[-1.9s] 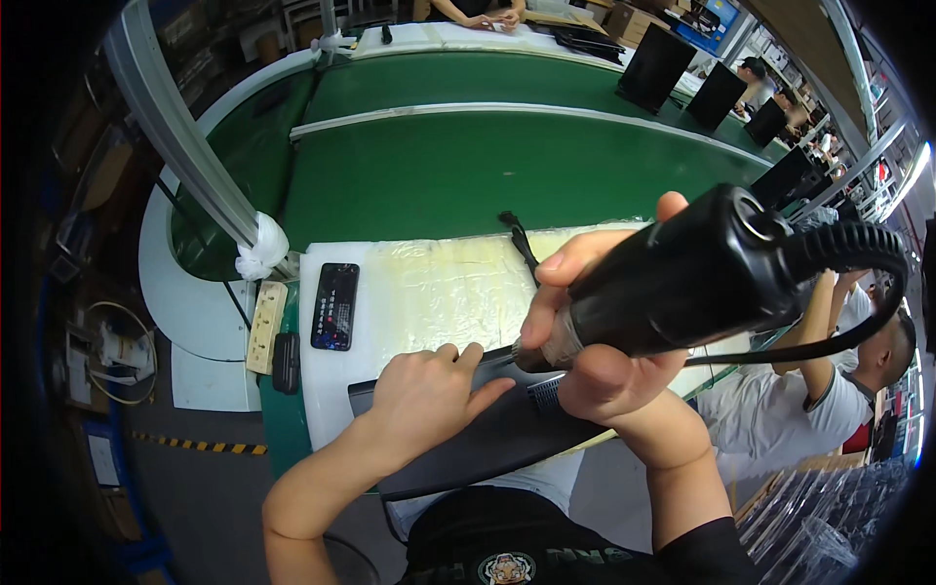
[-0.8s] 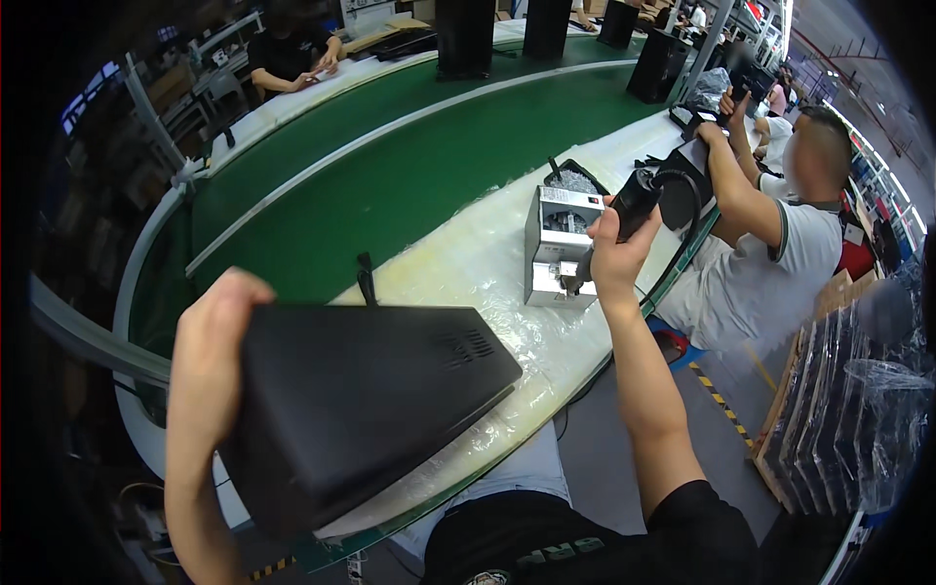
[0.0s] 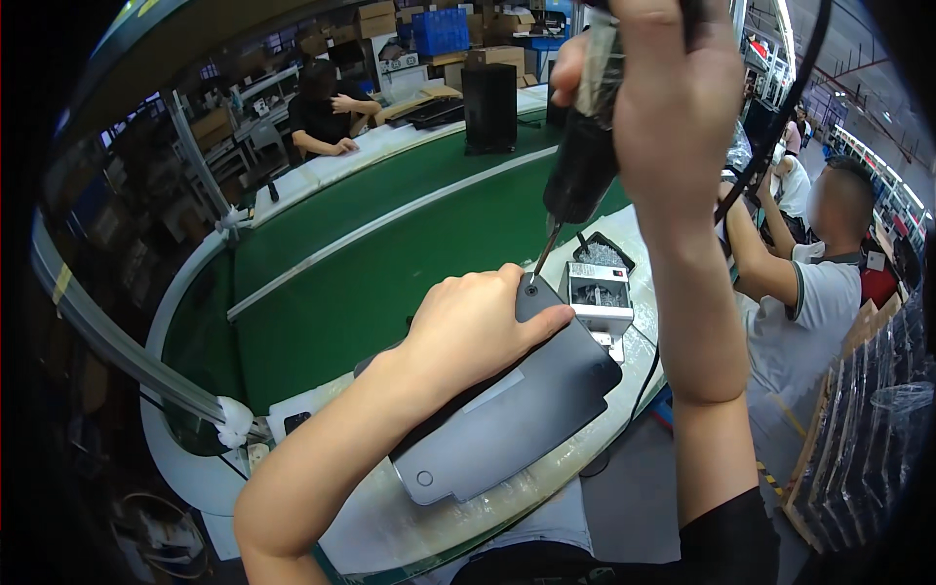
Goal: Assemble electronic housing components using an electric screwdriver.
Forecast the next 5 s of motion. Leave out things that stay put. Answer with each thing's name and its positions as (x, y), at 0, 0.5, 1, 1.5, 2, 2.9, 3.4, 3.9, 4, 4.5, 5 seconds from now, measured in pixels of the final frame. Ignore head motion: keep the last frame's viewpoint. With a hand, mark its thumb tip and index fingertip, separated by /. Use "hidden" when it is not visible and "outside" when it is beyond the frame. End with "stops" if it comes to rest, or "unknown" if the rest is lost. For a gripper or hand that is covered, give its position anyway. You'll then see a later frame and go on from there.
black electric screwdriver: (603, 95) (564, 101) (541, 86) (692, 278) (644, 296) (422, 218) (404, 229) (389, 236) (422, 222) (663, 300) (631, 319)
black vented housing with power cord: (505, 402) (504, 397) (499, 396) (488, 389) (432, 398) (463, 394) (463, 394) (459, 393) (461, 390) (464, 376) (458, 381)
left hand: (559, 319)/(507, 290) (562, 318)/(508, 293) (558, 315)/(502, 283) (344, 389)/(371, 373) (376, 284)/(385, 307) (448, 380)/(421, 357) (448, 381)/(423, 359) (445, 381)/(418, 358) (446, 378)/(419, 357) (393, 465)/(369, 449) (406, 450)/(393, 430)
right hand: outside outside/(559, 12) (521, 0)/outside (686, 268)/(704, 258) (627, 290)/(658, 269) (385, 221)/(425, 166) (371, 244)/(408, 181) (364, 245)/(394, 186) (391, 216)/(429, 162) (659, 286)/(679, 274) (642, 299)/(651, 263)

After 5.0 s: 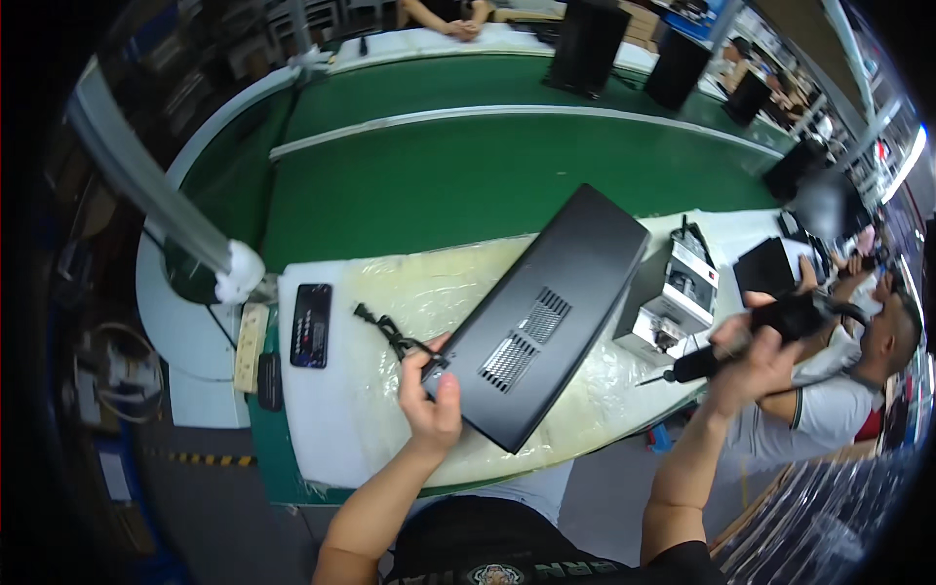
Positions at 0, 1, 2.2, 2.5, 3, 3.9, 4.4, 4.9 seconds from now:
black electric screwdriver: (749, 336) (503, 265) (743, 313) (741, 341) (490, 321) (473, 294) (678, 351) (589, 381)
black vented housing with power cord: (538, 317) (510, 344) (542, 317) (531, 324) (517, 344) (506, 360) (547, 314) (494, 240)
left hand: (448, 376)/(437, 346) (456, 372)/(448, 349) (444, 375)/(440, 342) (454, 375)/(443, 345) (463, 372)/(448, 344) (445, 379)/(435, 353) (417, 357)/(445, 359) (397, 298)/(419, 279)
right hand: (773, 325)/(784, 294) (445, 354)/(579, 138) (742, 305)/(763, 305) (790, 335)/(795, 284) (440, 439)/(583, 125) (498, 383)/(498, 154) (711, 337)/(684, 303) (603, 364)/(579, 350)

